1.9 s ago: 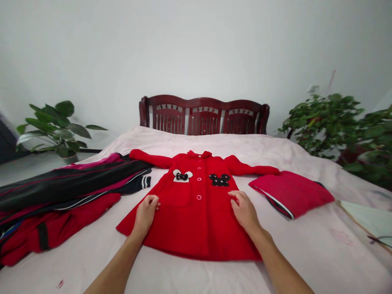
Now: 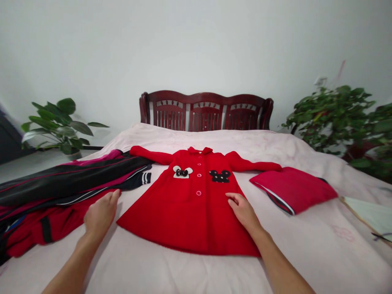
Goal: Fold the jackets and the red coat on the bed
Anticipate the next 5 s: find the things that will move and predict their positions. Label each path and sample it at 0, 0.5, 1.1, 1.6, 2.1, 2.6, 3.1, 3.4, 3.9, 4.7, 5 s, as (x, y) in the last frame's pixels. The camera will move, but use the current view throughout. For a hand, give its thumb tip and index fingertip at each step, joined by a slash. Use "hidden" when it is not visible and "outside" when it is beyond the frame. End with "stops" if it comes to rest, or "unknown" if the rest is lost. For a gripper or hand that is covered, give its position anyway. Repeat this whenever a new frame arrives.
left hand: (120, 192)/(117, 201) (193, 256)/(200, 231) (186, 215)/(189, 216) (187, 215)/(190, 217) (186, 217)/(186, 226) (187, 215)/(188, 222) (178, 208)/(177, 209) (172, 206)/(177, 203) (167, 196)/(171, 192) (187, 210)/(194, 202) (163, 182)/(161, 174)
right hand: (231, 199)/(226, 195) (226, 223)/(220, 220) (212, 222)/(207, 215) (209, 210)/(206, 212) (196, 214)/(195, 219) (202, 213)/(199, 217) (210, 207)/(207, 207) (201, 251)/(195, 233) (217, 209)/(213, 208) (217, 206)/(212, 194) (238, 174)/(237, 174)

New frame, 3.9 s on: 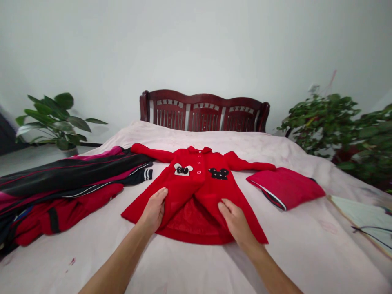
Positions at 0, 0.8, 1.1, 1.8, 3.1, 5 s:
left hand: (170, 190)/(173, 187) (190, 203)/(195, 196) (164, 179)/(162, 171) (158, 183)/(158, 178) (184, 164)/(188, 162) (188, 162)/(189, 157)
right hand: (218, 202)/(213, 202) (216, 201)/(211, 190) (236, 172)/(235, 173) (248, 150)/(246, 149) (217, 166)/(213, 158) (191, 170)/(189, 164)

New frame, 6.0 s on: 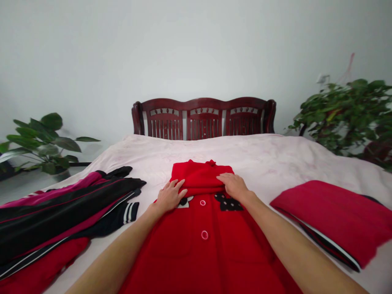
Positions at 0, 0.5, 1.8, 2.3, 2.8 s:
red coat with mouse patches: (204, 226) (205, 227) (203, 226) (203, 229) (203, 237)
right hand: (227, 183)/(216, 177) (228, 177)/(221, 168) (231, 170)/(233, 174) (236, 190)/(233, 185) (284, 260)/(263, 238)

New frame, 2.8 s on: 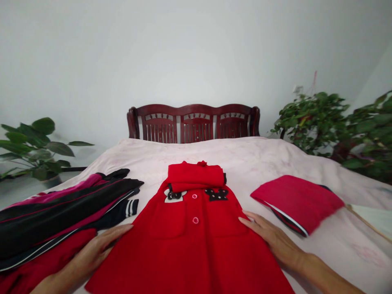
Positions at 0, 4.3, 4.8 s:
red coat with mouse patches: (195, 224) (191, 200) (189, 206)
left hand: (122, 243)/(132, 227) (163, 192)/(154, 186) (160, 203)/(163, 200)
right hand: (256, 234)/(241, 219) (224, 191)/(230, 187) (225, 177)/(219, 170)

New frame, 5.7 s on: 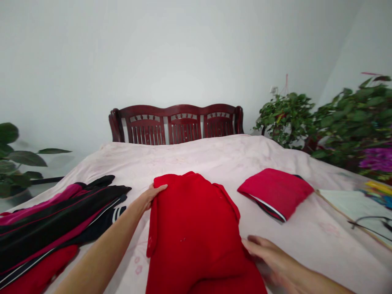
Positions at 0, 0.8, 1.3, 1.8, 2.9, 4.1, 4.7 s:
red coat with mouse patches: (195, 233) (193, 210) (196, 207) (191, 211) stops
left hand: (169, 184)/(165, 184) (162, 241)/(165, 255) (184, 193)/(182, 182) (176, 199)/(172, 190) (167, 203)/(162, 193) stops
right hand: (239, 235)/(236, 234) (215, 188)/(213, 178) (204, 187)/(205, 174) (212, 193)/(210, 186) (215, 178)/(213, 179) (193, 174)/(192, 175) (195, 178)/(194, 180)

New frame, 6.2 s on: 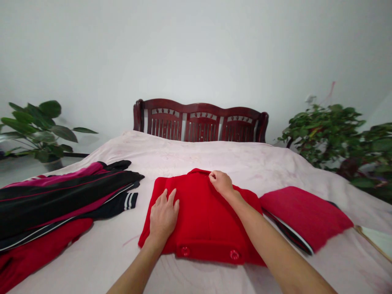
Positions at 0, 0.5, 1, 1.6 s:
left hand: (177, 200)/(174, 189) (176, 200)/(174, 189) (176, 200)/(174, 189) (181, 203)/(184, 194)
right hand: (212, 176)/(210, 179) (207, 176)/(206, 180) (213, 174)/(211, 179) (198, 194)/(198, 198)

